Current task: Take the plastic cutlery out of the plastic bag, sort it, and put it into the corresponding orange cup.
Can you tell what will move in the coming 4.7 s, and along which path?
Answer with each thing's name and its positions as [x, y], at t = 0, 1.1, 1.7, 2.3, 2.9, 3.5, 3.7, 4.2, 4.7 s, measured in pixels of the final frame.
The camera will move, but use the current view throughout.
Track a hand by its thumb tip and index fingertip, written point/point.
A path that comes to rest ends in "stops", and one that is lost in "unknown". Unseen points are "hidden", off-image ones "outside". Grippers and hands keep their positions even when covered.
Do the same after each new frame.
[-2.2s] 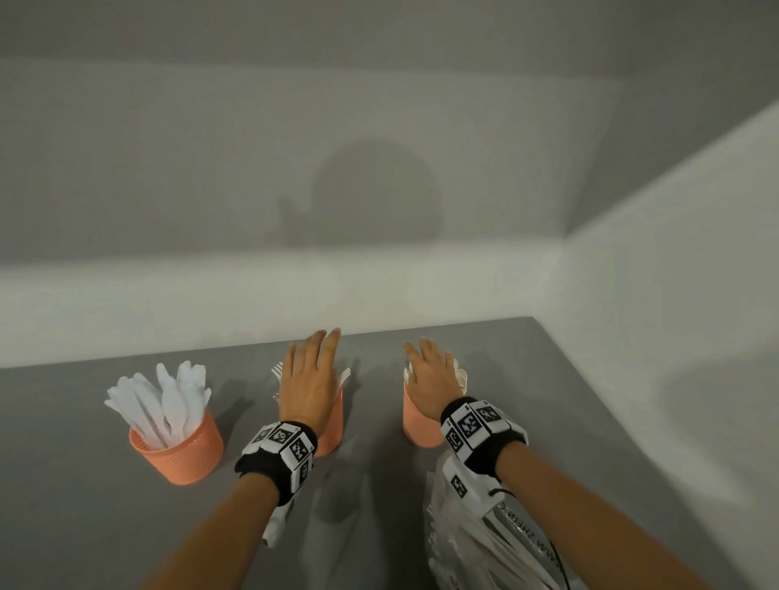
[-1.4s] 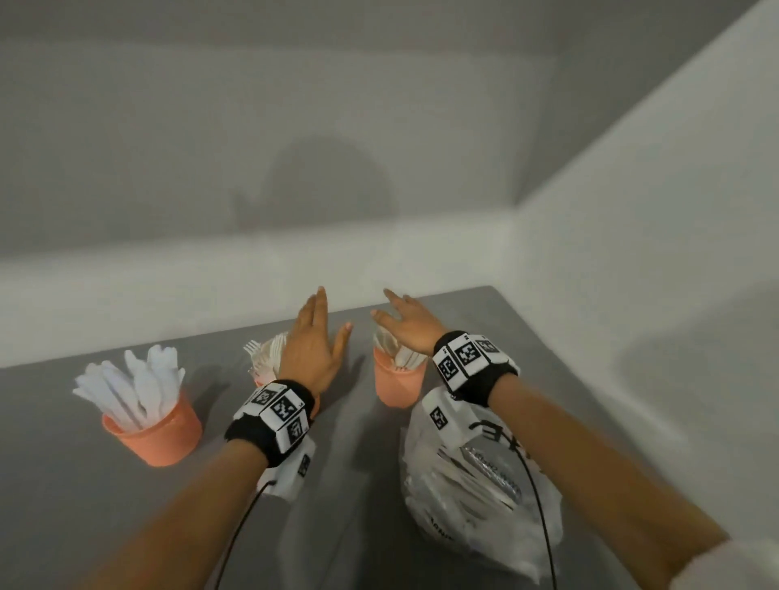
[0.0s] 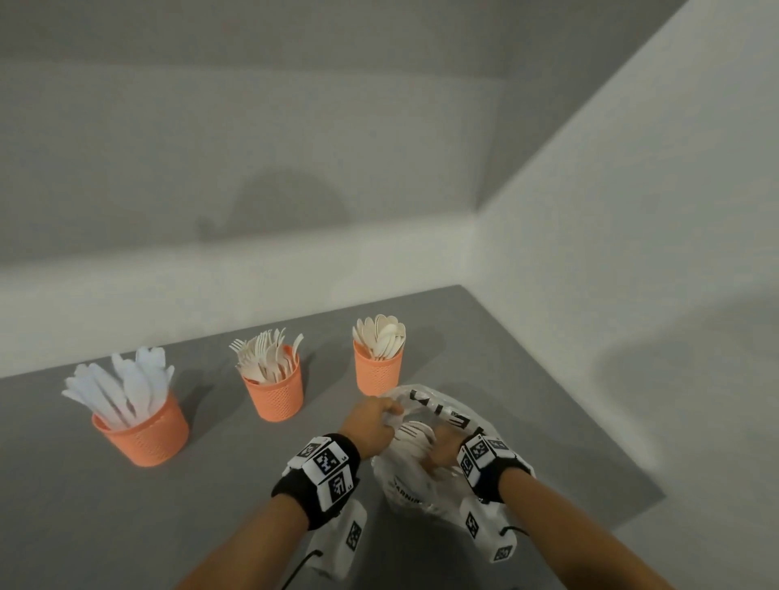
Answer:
translucent plastic bag with black lettering: [428, 456] [443, 452] [447, 459] [447, 409] stops
bunch of mixed white plastic cutlery: [416, 440] [433, 408] [440, 363] [320, 342] [272, 342] [247, 362] [254, 364] [275, 349] [258, 358]
left hand: [386, 423]/[399, 407] [394, 409]/[398, 386] [411, 413]/[418, 394] [299, 367]/[330, 370] [261, 367]/[283, 371] [264, 354]/[270, 375] [271, 360]/[281, 384] [230, 349]/[224, 361] [227, 332]/[225, 343]
right hand: [417, 467]/[423, 440] [432, 439]/[427, 429] [420, 378]/[425, 366] [294, 329]/[303, 341] [249, 338]/[254, 345] [220, 353]/[219, 373] [229, 350]/[227, 371] [255, 350]/[254, 349] [228, 374]/[235, 366]

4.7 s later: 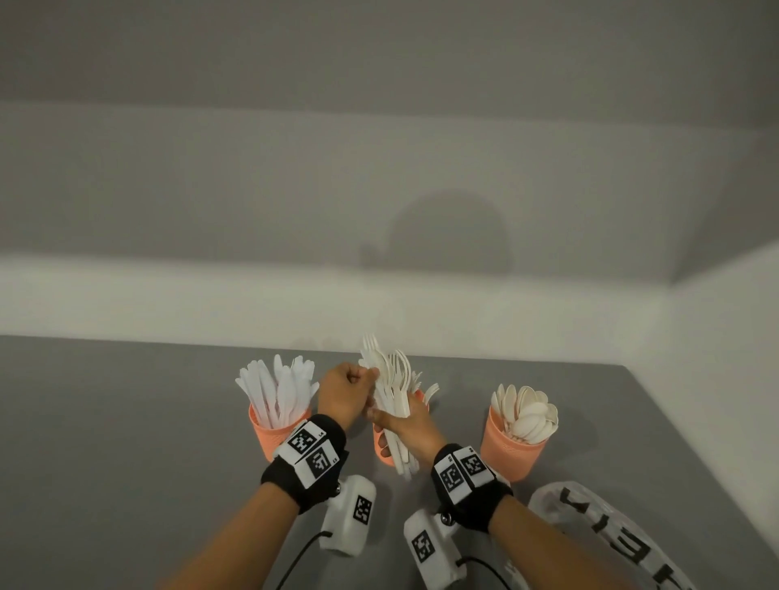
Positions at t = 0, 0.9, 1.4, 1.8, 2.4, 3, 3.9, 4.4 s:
bunch of mixed white plastic cutlery: [394, 401] [391, 405] [394, 404] [394, 402] [372, 388] [361, 387] [376, 398] [402, 399]
few white plastic knives: hidden [340, 394] [349, 395] [353, 400] [230, 335] [272, 384] hidden hidden
left hand: [373, 366]/[369, 377] [368, 374]/[366, 381] [367, 379]/[371, 384] [361, 380]/[364, 384] [236, 316]/[246, 321] [289, 366]/[289, 378] [345, 349]/[361, 359] [293, 288]/[312, 289]
right hand: [364, 410]/[372, 402] [368, 397]/[365, 397] [373, 395]/[365, 404] [373, 396]/[366, 396] [348, 386]/[354, 385] [344, 385]/[345, 387] [358, 392]/[356, 405] [385, 386]/[381, 399]

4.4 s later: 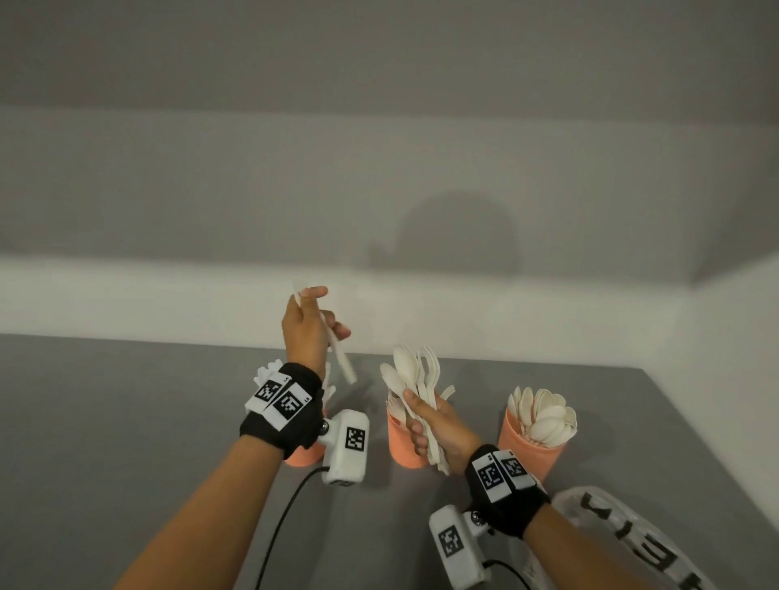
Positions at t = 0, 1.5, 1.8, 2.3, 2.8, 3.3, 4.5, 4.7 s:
bunch of mixed white plastic cutlery: [419, 401] [415, 402] [416, 405] [424, 410] [427, 409] [427, 406] [441, 413] [443, 412]
small bunch of white plastic forks: [326, 335] [371, 392] [374, 393] [359, 392] [374, 394] [377, 394] [388, 386] [394, 392]
left hand: [311, 290]/[330, 291] [403, 360]/[402, 379] [387, 366]/[397, 388] [384, 356]/[378, 369] [403, 363]/[404, 384] [414, 366]/[402, 388] [425, 363]/[409, 384] [433, 369]/[424, 394]
right hand: [402, 388]/[398, 401] [396, 379]/[385, 387] [395, 381]/[386, 396] [403, 397]/[385, 393] [408, 397]/[388, 416] [404, 389]/[399, 408] [417, 390]/[403, 405] [417, 385]/[401, 407]

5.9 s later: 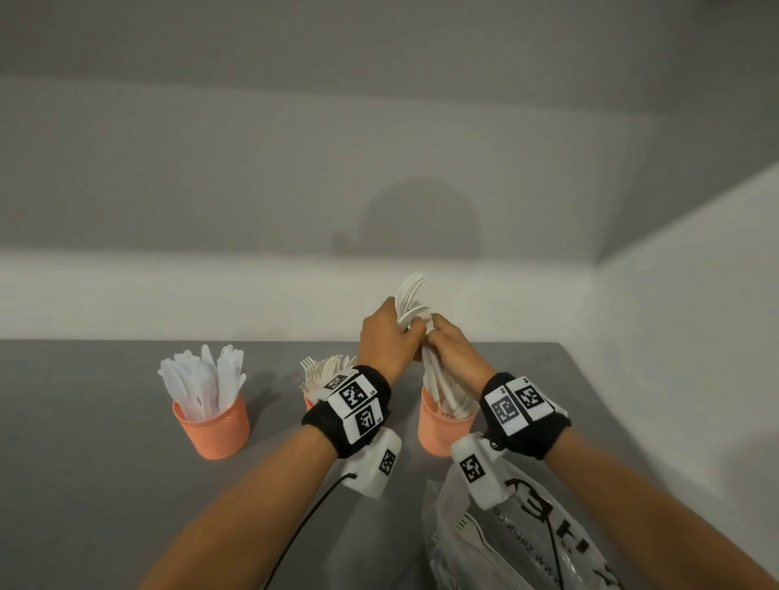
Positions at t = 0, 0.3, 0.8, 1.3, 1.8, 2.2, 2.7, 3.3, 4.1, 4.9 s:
translucent plastic bag with black lettering: [517, 535] [517, 535] [517, 535] [517, 535] [517, 535] [517, 535] [517, 535] [517, 535] [572, 582] [564, 552]
bunch of mixed white plastic cutlery: [436, 361] [459, 351] [461, 367] [455, 387] hidden hidden hidden hidden hidden hidden
small bunch of white plastic forks: [403, 322] [361, 344] [325, 352] [331, 373] hidden hidden hidden hidden hidden hidden
bunch of mixed white plastic cutlery: hidden hidden hidden hidden hidden hidden hidden hidden [522, 526] [509, 513]
left hand: [419, 312]/[410, 309] [375, 299]/[374, 332] [345, 327]/[339, 352] [349, 362]/[336, 358] [356, 380]/[357, 365] [344, 383]/[343, 358] [357, 376]/[335, 349] [419, 401]/[427, 396] [466, 490]/[497, 486] [486, 474]/[500, 468]
right hand: [422, 335]/[404, 326] [464, 335]/[452, 326] [463, 345]/[458, 350] [460, 383]/[444, 371] [430, 367]/[438, 350] [421, 376]/[435, 350] [409, 398]/[432, 359] [464, 409]/[470, 426] [521, 552]/[537, 528] [525, 559]/[526, 519]

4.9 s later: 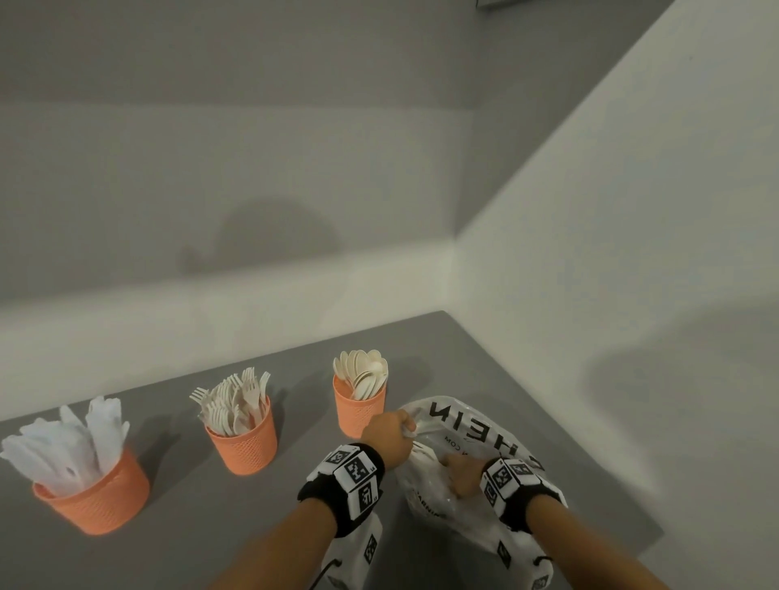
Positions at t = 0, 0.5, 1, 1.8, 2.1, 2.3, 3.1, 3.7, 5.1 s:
translucent plastic bag with black lettering: [466, 468] [463, 474] [452, 477] [459, 481] [433, 434] stops
bunch of mixed white plastic cutlery: [428, 462] [432, 466] [431, 468] [473, 401] [447, 379] [381, 381] [220, 399] [180, 396] [221, 413]
left hand: [401, 434]/[412, 426] [403, 436]/[408, 427] [402, 443]/[407, 416] [397, 426]/[407, 405] [382, 392]/[402, 411] [334, 403]/[366, 428] [199, 457]/[224, 447] [205, 387]/[208, 382] [206, 395]/[195, 412]
right hand: [447, 493]/[443, 462] [450, 479]/[452, 471] [438, 484]/[441, 481] [449, 399]/[452, 393] [426, 366]/[428, 375] [357, 377]/[360, 364] [193, 424]/[194, 425] [158, 442]/[180, 412] [189, 423]/[194, 430]

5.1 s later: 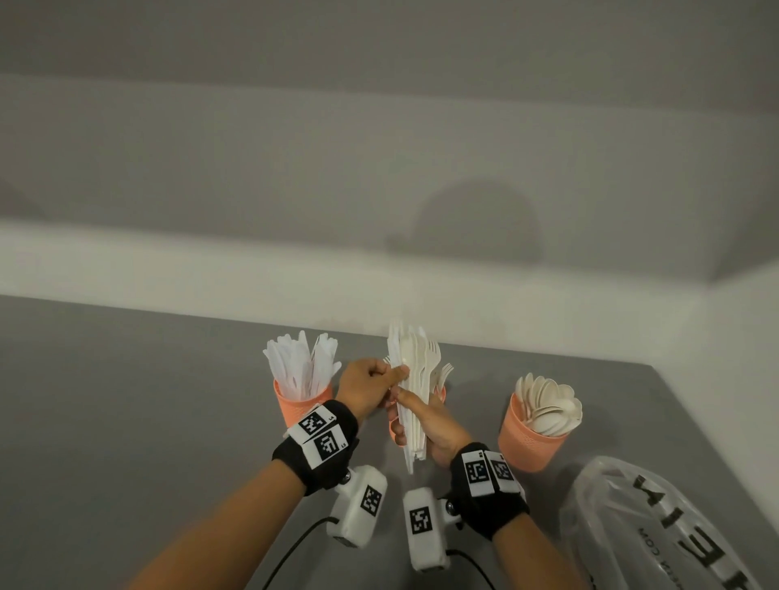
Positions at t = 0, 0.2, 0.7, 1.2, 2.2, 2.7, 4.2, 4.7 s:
bunch of mixed white plastic cutlery: [413, 389] [421, 391] [423, 391] [393, 383] [401, 386] [418, 387] [428, 391] [422, 385]
white plastic knife: hidden [394, 397] [306, 302] [283, 349] hidden hidden hidden hidden
few white plastic knives: hidden hidden hidden hidden hidden [393, 357] [392, 343] [350, 340]
left hand: [404, 367]/[394, 379] [388, 368]/[394, 380] [312, 286]/[316, 297] [284, 338]/[295, 341] [379, 328]/[377, 331] [376, 321]/[379, 330] [403, 325]/[396, 328] [340, 308]/[352, 319]
right hand: [388, 386]/[388, 394] [396, 396]/[387, 397] [400, 395]/[399, 391] [368, 388]/[372, 393] [373, 397]/[369, 391] [396, 375]/[392, 387] [409, 371]/[403, 370] [407, 368]/[405, 383]

